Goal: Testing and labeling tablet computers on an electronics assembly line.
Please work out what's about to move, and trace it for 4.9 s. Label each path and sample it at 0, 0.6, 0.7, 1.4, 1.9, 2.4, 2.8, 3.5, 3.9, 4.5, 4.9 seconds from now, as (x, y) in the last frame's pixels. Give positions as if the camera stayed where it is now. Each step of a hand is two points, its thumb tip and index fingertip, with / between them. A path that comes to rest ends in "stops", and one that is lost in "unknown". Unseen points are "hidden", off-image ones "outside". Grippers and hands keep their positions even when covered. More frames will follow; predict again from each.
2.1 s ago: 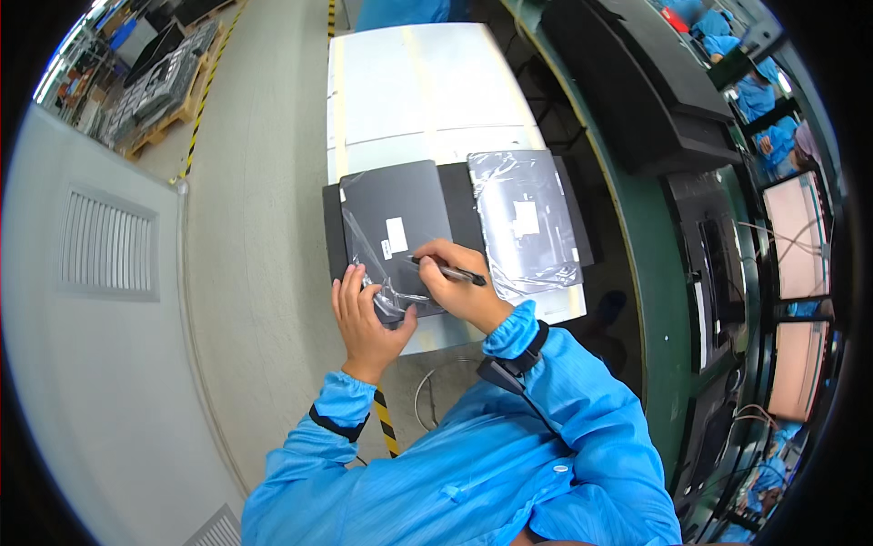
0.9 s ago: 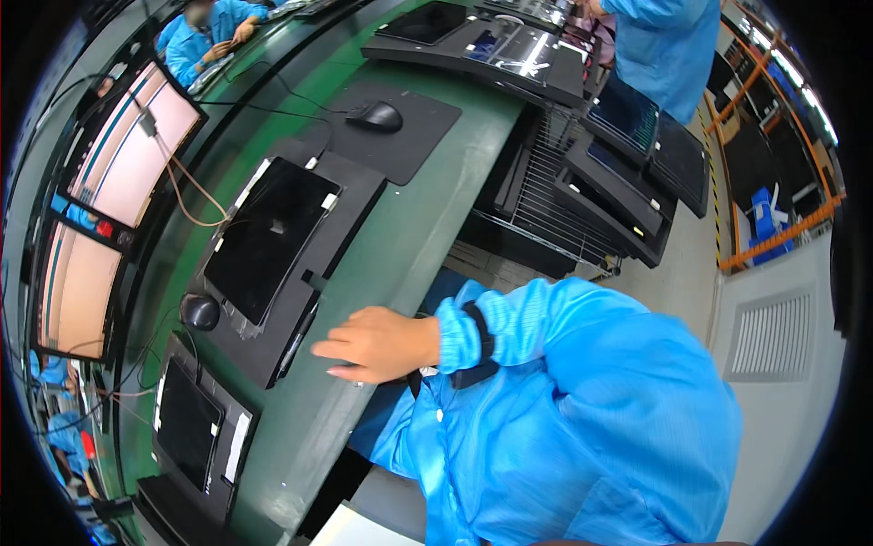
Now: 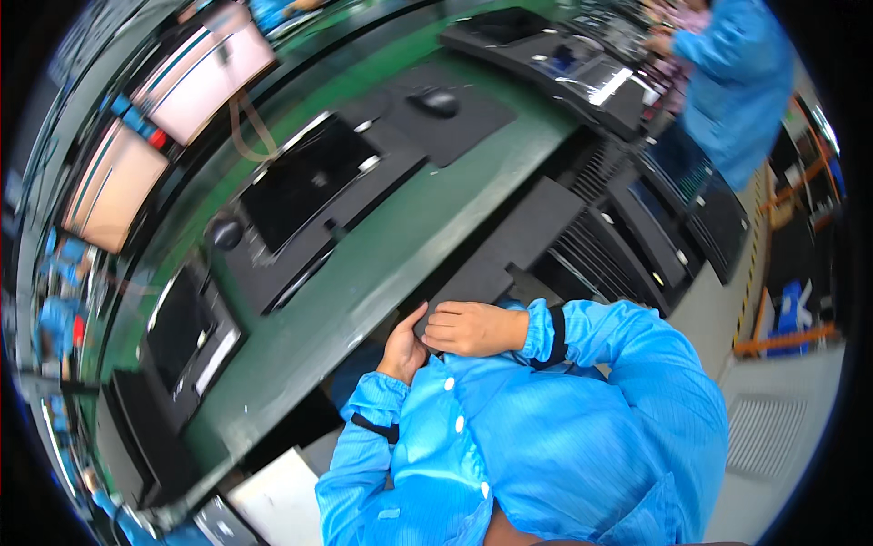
black notched foam tray: (502, 255) (313, 518) (311, 529) (282, 490) stops
left hand: (416, 306)/(434, 305) outside outside (361, 519)/(336, 531) (312, 372)/(278, 360) (346, 304)/(306, 274) (344, 307)/(304, 281) (379, 308)/(372, 306) (384, 305)/(378, 313) (380, 305)/(378, 299) (382, 302)/(377, 306)
right hand: (453, 352)/(433, 336) (379, 402)/(352, 400) (390, 403)/(367, 401) (384, 284)/(377, 275) (374, 291)/(372, 285) (389, 261)/(391, 258) (387, 266)/(393, 265) (374, 288)/(384, 280) stops

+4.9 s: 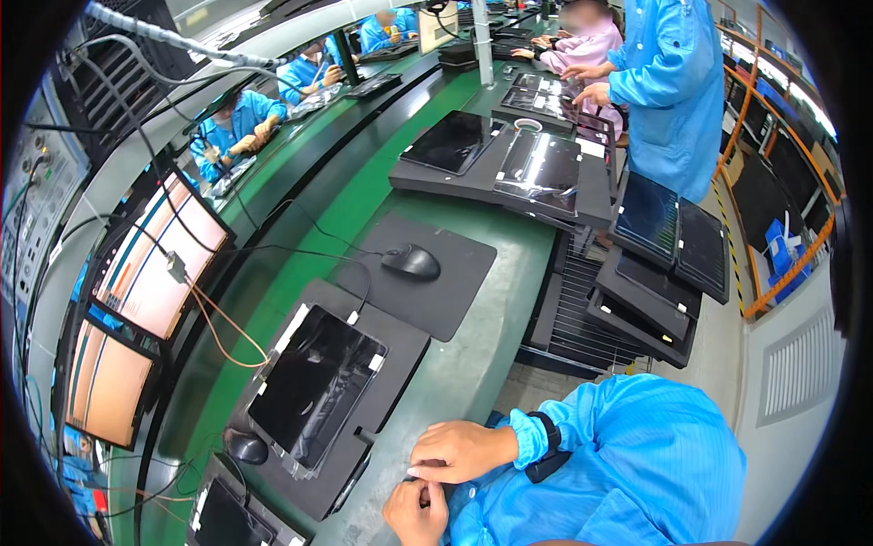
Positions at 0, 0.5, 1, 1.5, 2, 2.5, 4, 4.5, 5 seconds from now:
film-wrapped black tablet: (315, 385) (315, 385) (315, 385) (315, 385) (315, 385) (315, 385) (315, 385) (296, 444) outside
left hand: (429, 480)/(425, 484) (437, 477)/(432, 484) (433, 477)/(428, 483) (442, 472)/(436, 476) (441, 467)/(436, 472) (446, 467)/(439, 472) (376, 390)/(327, 369) (327, 456)/(296, 443) outside
right hand: (417, 474)/(426, 467) (419, 471)/(428, 463) (418, 470)/(428, 462) (427, 465)/(433, 459) (427, 462)/(431, 456) (435, 455)/(432, 450) (372, 312)/(361, 304) (361, 288)/(324, 266) (402, 268)/(389, 226)

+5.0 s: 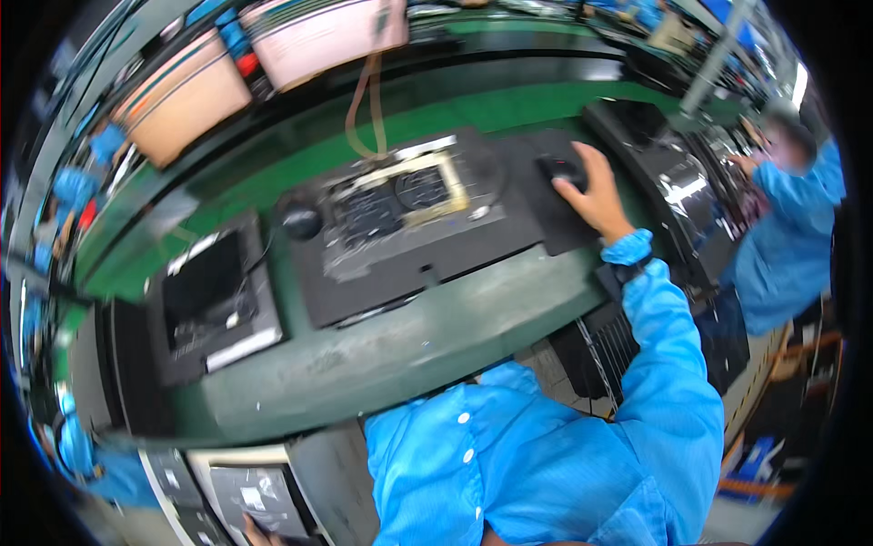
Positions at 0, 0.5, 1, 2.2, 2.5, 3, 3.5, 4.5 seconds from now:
film-wrapped black tablet: (636, 126) (636, 126) (645, 123) (366, 313) (300, 317) (306, 318) (310, 320) (437, 206)
left hand: (253, 511)/(241, 498) (266, 461)/(259, 450) (399, 408)/(406, 387) (347, 346)/(343, 317) (301, 371)/(295, 347) (301, 372)/(295, 345) (306, 373)/(299, 344) (394, 282)/(361, 253)
right hand: (557, 182)/(572, 144) (549, 187)/(559, 161) (608, 146)/(620, 124) (495, 252)/(486, 232) (447, 280)/(436, 269) (400, 315)/(398, 302) (409, 315)/(408, 302) (512, 208)/(499, 201)

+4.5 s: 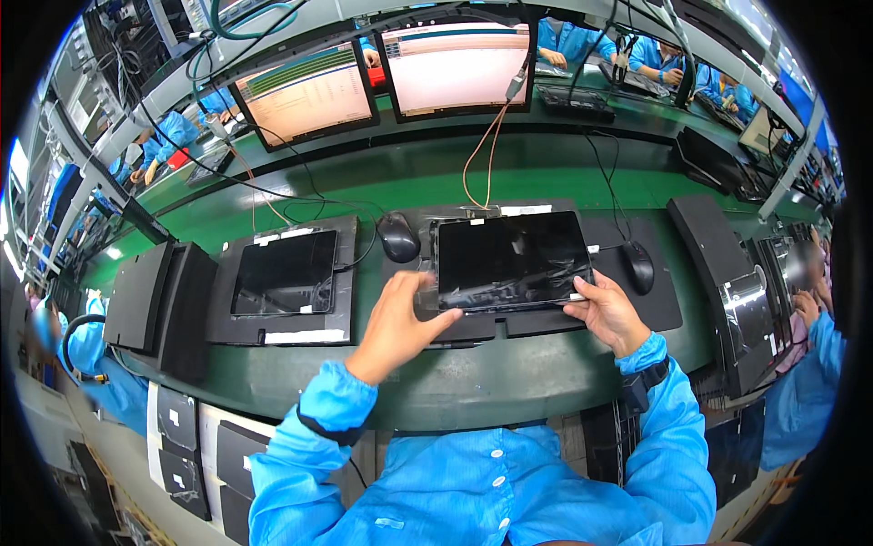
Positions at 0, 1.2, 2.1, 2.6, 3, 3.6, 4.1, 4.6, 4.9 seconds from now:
film-wrapped black tablet: (513, 259) (495, 256) stops
film-wrapped black tablet: (285, 273) (285, 273) (155, 464) (248, 533) (241, 527) (218, 520) stops
left hand: (457, 318)/(433, 284) (335, 330)/(295, 277) (177, 490)/(173, 479) outside/(256, 545) (246, 544)/outside (237, 532)/(241, 541) (236, 453)/(220, 442) (401, 365)/(402, 362) (406, 361)/(407, 359)
right hand: (577, 276)/(566, 267) (370, 285)/(371, 271) (395, 234)/(398, 200) (389, 242)/(391, 213) (388, 244)/(390, 216) (386, 245)/(387, 220) (383, 245)/(384, 220) (531, 247)/(539, 213) (710, 319)/(734, 302)

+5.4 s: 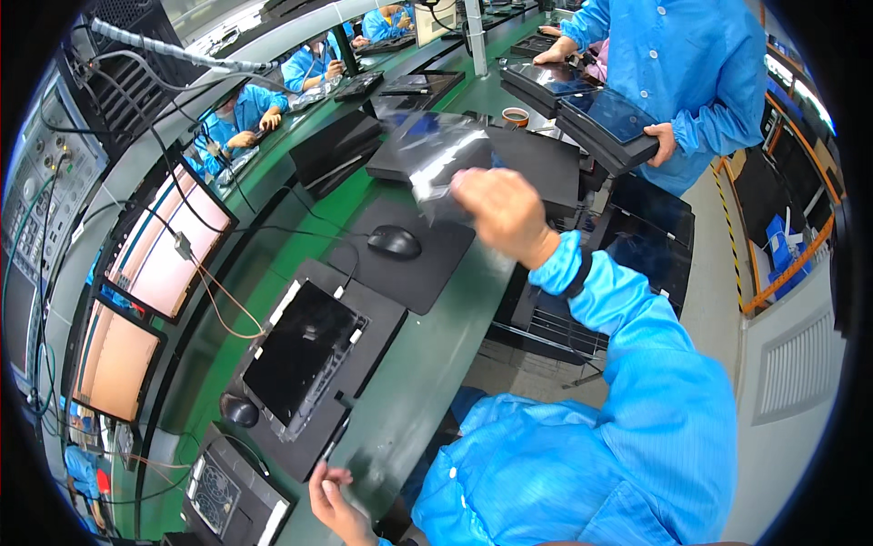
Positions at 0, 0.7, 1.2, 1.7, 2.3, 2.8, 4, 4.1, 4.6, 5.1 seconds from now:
film-wrapped black tablet: (443, 164) outside outside outside (216, 508) (222, 497) stops
black foam tray: (498, 161) (498, 161) (498, 161) (498, 161) (498, 161) (498, 161) (435, 185) (433, 159) (241, 399) hidden
left hand: (320, 482)/(322, 462) outside outside outside (234, 503)/(233, 494) (257, 524)/(226, 526) (290, 511)/(267, 500) (306, 512)/(286, 501) (453, 539)/(400, 485) outside
right hand: (476, 204)/(460, 191) (276, 449)/(266, 447) (258, 504)/(245, 499) (272, 516)/(259, 513) (269, 497)/(234, 462) (271, 489)/(239, 461) (491, 241)/(489, 213) (514, 221)/(515, 198) (495, 451)/(505, 455) (409, 492)/(399, 496)

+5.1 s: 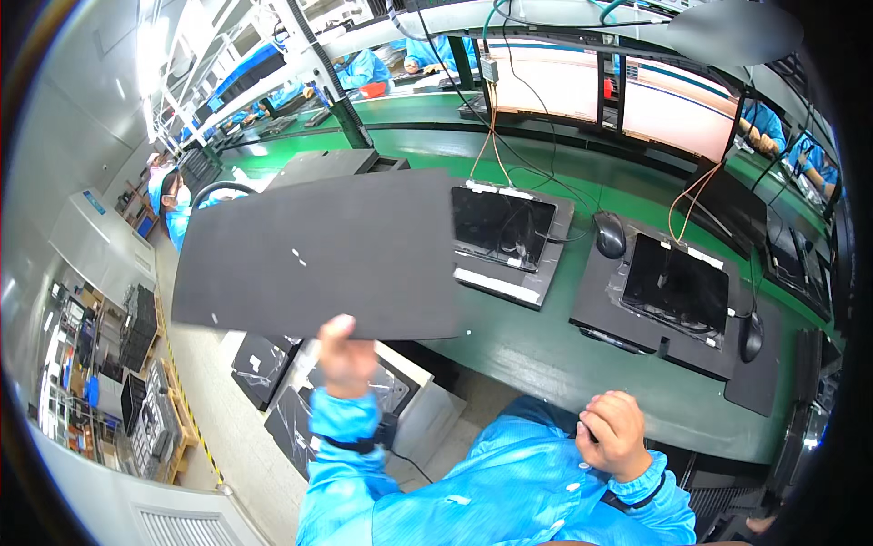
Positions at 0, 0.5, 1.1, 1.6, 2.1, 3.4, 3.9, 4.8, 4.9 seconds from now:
black foam tray: (321, 255) (319, 188) (334, 181) stops
foam tray holding two tablets: (798, 266) (798, 266) (798, 266) (798, 266) (764, 239) hidden hidden hidden hidden
left hand: (348, 320)/(355, 297) (305, 216)/(288, 221) (489, 312)/(493, 306) (556, 346)/(558, 347) (538, 351)/(533, 354) (553, 339)/(551, 339) (570, 350)/(569, 351) (603, 350)/(599, 307) (604, 350)/(600, 308)
right hand: (586, 424)/(589, 418) (578, 415)/(580, 408) (678, 393)/(685, 387) (789, 307)/(780, 311) (771, 248)/(769, 262) unknown

